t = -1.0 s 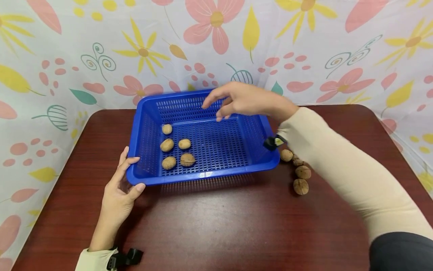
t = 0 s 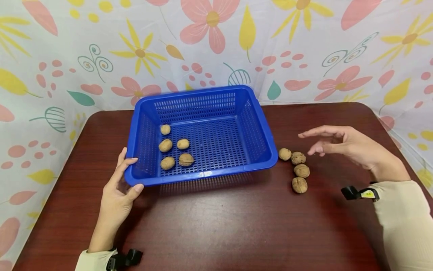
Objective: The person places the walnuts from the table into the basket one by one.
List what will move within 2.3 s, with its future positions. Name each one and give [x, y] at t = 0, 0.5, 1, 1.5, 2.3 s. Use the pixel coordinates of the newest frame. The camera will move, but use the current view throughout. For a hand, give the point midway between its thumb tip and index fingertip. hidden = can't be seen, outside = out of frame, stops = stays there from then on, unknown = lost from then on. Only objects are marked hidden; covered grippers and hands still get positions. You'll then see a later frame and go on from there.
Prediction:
dark mottled walnut: [298, 158] [298, 158] [297, 156] [300, 150] [246, 102]
right hand: [317, 142] [308, 154] [303, 155] [307, 147] [251, 101]

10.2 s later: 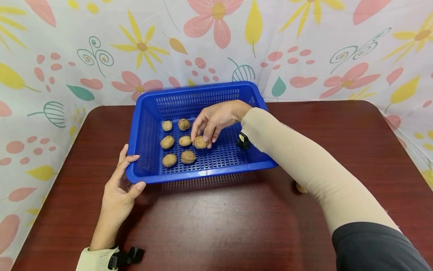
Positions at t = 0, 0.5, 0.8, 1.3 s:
brown walnut: [200, 142] [206, 157] [204, 161] [204, 161]
right hand: [204, 141] [210, 150] [209, 150] [208, 142]

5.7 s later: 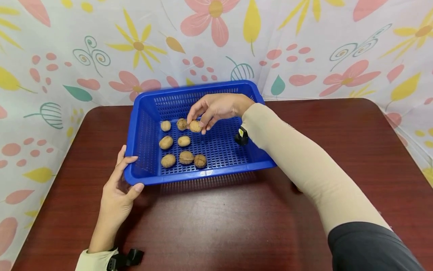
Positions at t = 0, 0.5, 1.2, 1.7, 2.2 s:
light tan walnut: [196, 126] [200, 136] stops
right hand: [199, 124] [204, 135] [204, 137] [204, 136] [214, 114]

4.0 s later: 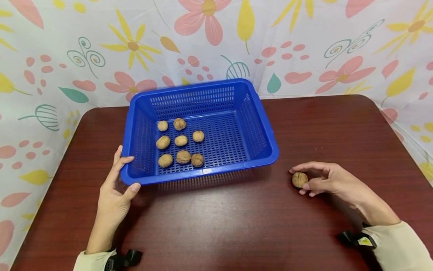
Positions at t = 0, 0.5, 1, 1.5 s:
round brown walnut with dark seam: [300, 180] [297, 174] [291, 128] [220, 91]
right hand: [305, 177] [302, 173] [295, 126] [227, 91]

